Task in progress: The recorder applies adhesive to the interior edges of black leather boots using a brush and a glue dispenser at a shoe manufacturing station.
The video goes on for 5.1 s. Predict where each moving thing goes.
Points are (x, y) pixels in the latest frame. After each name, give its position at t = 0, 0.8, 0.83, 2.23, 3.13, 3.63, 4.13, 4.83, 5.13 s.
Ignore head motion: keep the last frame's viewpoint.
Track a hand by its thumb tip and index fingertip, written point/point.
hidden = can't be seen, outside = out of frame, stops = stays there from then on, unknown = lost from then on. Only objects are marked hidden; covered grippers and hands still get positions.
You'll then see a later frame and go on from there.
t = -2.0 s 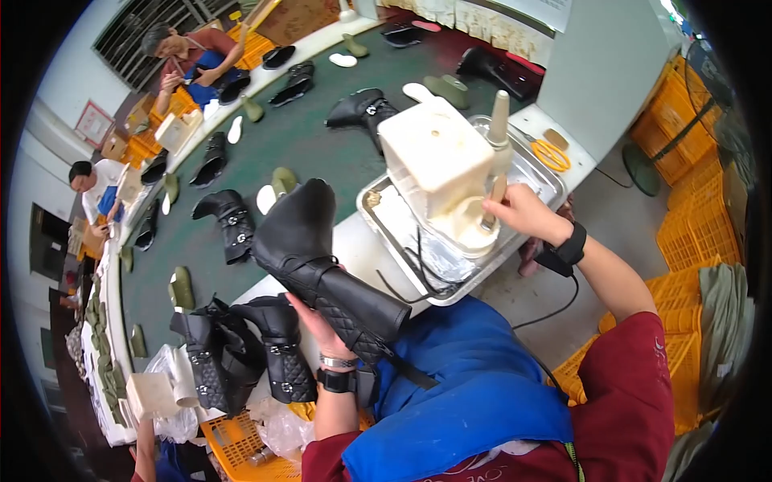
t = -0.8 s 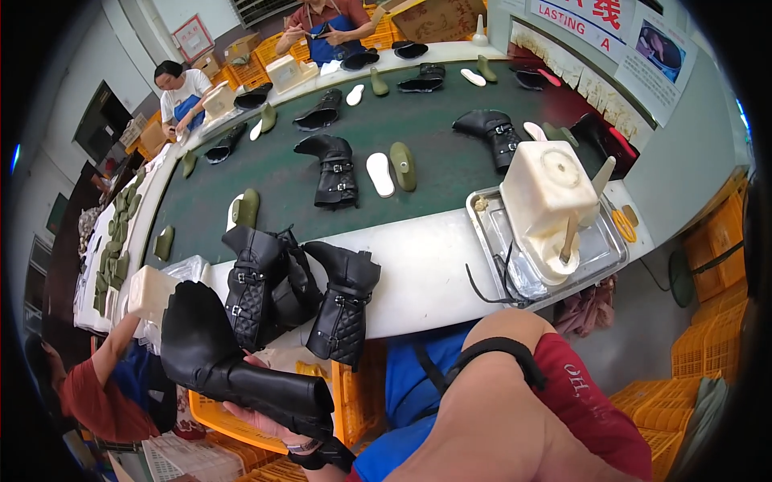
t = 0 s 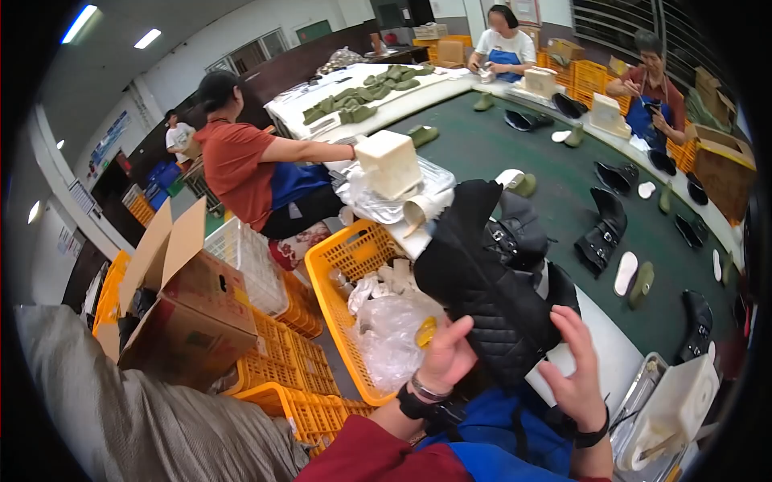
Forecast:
black quilted buckle boot: (482, 283) (560, 270) (561, 268) (547, 271) (484, 194) (516, 206) (579, 247) stops
black quilted buckle boot: (558, 293) (558, 293) (558, 293) hidden (528, 332) (516, 347) stops
left hand: (468, 323)/(482, 293) (503, 323)/(479, 284) (499, 320)/(476, 285) (497, 334)/(504, 329) (442, 254)/(447, 248) (479, 282)/(481, 267) (535, 349)/(543, 333) (539, 357)/(545, 332) (527, 340)/(533, 323)
right hand: (533, 378)/(553, 321) (541, 338)/(548, 306) (543, 336)/(550, 305) (524, 340)/(531, 312) (550, 323)/(552, 315) (528, 328)/(527, 313) (582, 321)/(549, 293) (542, 350)/(555, 284) (544, 333)/(552, 282)

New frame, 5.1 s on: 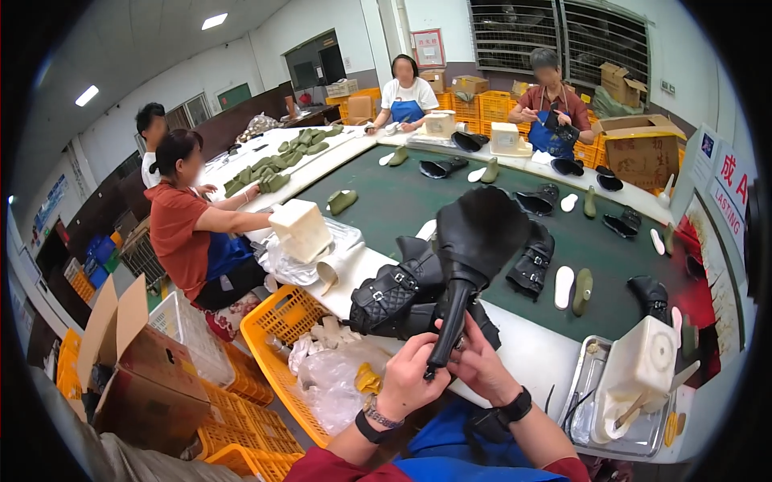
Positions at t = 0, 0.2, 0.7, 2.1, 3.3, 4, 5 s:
black quilted buckle boot: (468, 271) (491, 290) (488, 307) (471, 313) (502, 325) (507, 323) (508, 319)
left hand: (441, 360)/(442, 345) (461, 381)/(446, 364) (462, 397)/(467, 365) (439, 363)/(436, 334) (445, 385)/(458, 373) (453, 384)/(461, 369) (444, 377)/(451, 369)
right hand: (457, 352)/(459, 308) (482, 330)/(458, 319) (489, 332)/(452, 331) (475, 351)/(459, 324) (517, 365)/(483, 306) (524, 364)/(480, 307) (501, 352)/(485, 309)

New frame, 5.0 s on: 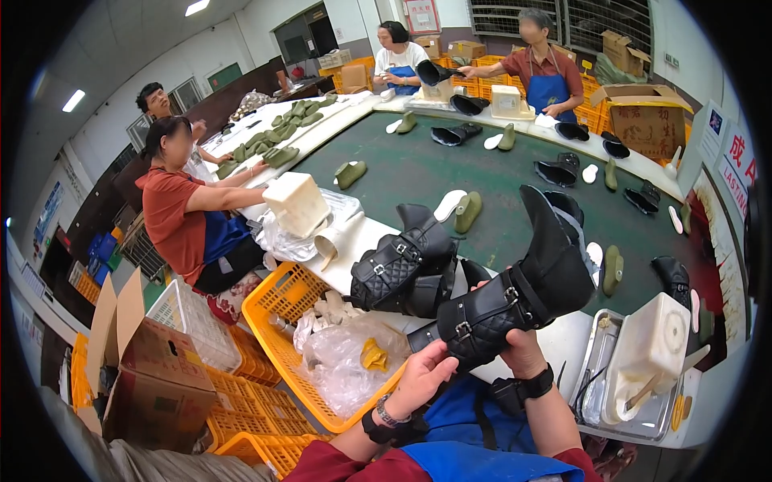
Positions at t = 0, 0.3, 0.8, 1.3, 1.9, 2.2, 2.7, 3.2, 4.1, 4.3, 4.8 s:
black quilted buckle boot: (519, 295) (515, 294) (512, 291) (489, 294) (390, 258) (383, 244) (372, 143) (395, 185) (406, 191) stops
left hand: (451, 358)/(458, 349) (452, 362)/(457, 356) (450, 365)/(463, 348) (431, 352)/(449, 340) (339, 323)/(352, 309) (326, 300)/(335, 284) (351, 152)/(353, 156) (372, 192)/(375, 195) (391, 226)/(389, 224) (382, 229)/(384, 221) (464, 428)/(483, 409)
right hand: (513, 334)/(493, 284) (495, 339)/(496, 302) (494, 328)/(496, 299) (477, 339)/(471, 300) (453, 354)/(452, 331) (454, 354)/(454, 332) (449, 365)/(447, 336) unknown

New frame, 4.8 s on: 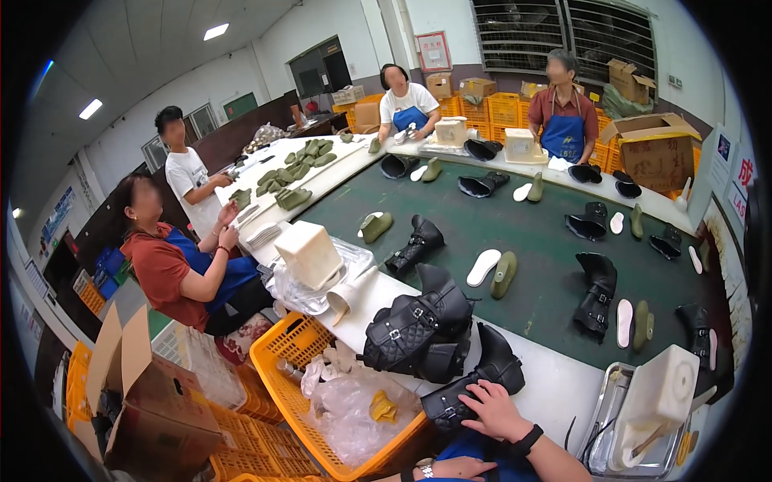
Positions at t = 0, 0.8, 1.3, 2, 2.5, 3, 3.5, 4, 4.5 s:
left hand: (473, 481)/(492, 463) (481, 475)/(503, 452) outside unknown
right hand: (466, 422)/(463, 397) (465, 421)/(458, 399) (461, 416)/(456, 394) (465, 414)/(460, 392) (461, 413)/(457, 392) (464, 415)/(460, 395) (462, 411)/(466, 387) (465, 419)/(465, 397) (459, 454)/(461, 437)

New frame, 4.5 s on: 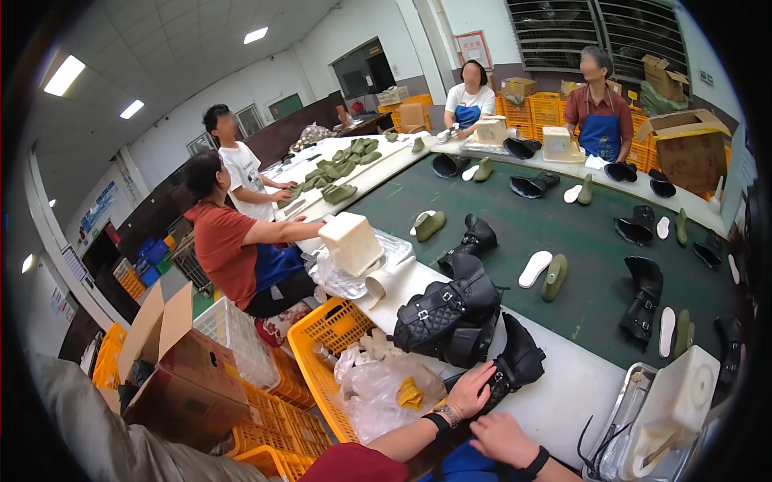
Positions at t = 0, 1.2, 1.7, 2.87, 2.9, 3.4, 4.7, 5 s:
black quilted buckle boot: (507, 365) (512, 363) (518, 368) (535, 385) stops
left hand: (487, 387)/(494, 367) (479, 382)/(488, 365) (509, 400)/(516, 349) (513, 420)/(524, 381) (513, 420)/(524, 381) (508, 418)/(520, 382) stops
right hand: (474, 444)/(478, 427) (478, 426)/(474, 420) (532, 366)/(541, 357) (515, 403)/(518, 400) (515, 404)/(518, 402) (509, 406)/(515, 406) stops

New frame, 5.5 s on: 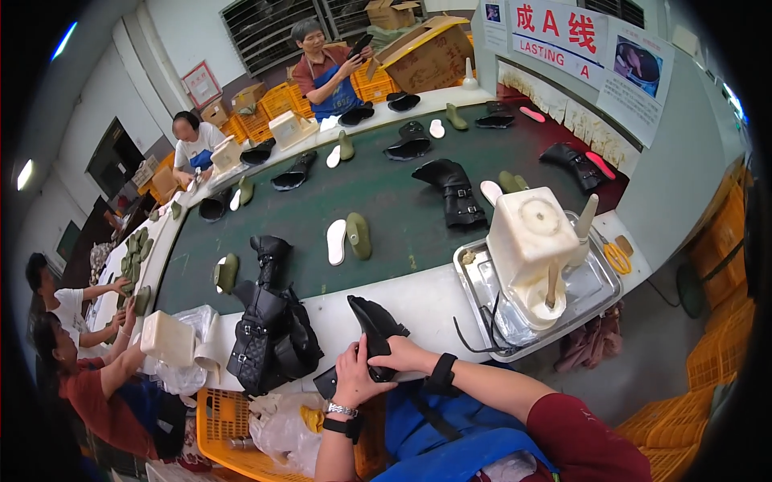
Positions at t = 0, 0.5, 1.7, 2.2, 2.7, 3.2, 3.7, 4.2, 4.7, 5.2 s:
black quilted buckle boot: (374, 340) (372, 342) (365, 367) (405, 368) (426, 343) (433, 322) (454, 331) (490, 354) (488, 354) (503, 353)
wooden-handled glue brush: (552, 284) (552, 284) (552, 284) (552, 284) (552, 284) (552, 284) (577, 283) (599, 268) (585, 286) (579, 269)
left hand: (389, 378)/(361, 336) (394, 380)/(360, 333) (381, 400)/(347, 366) (409, 412)/(389, 359) (424, 416)/(438, 369) (409, 381)/(425, 334) (427, 370)/(444, 328) (448, 385)/(477, 350) (447, 399)/(478, 355) (467, 394)/(484, 342)
right hand: (370, 362)/(378, 356) (370, 367)/(381, 363) (376, 416)/(388, 400) (446, 397)/(439, 386) (549, 328)/(549, 285) (561, 294)/(568, 270) (571, 281)/(570, 285) (599, 264)/(591, 264) (576, 291)/(574, 285) (570, 274)/(568, 274)

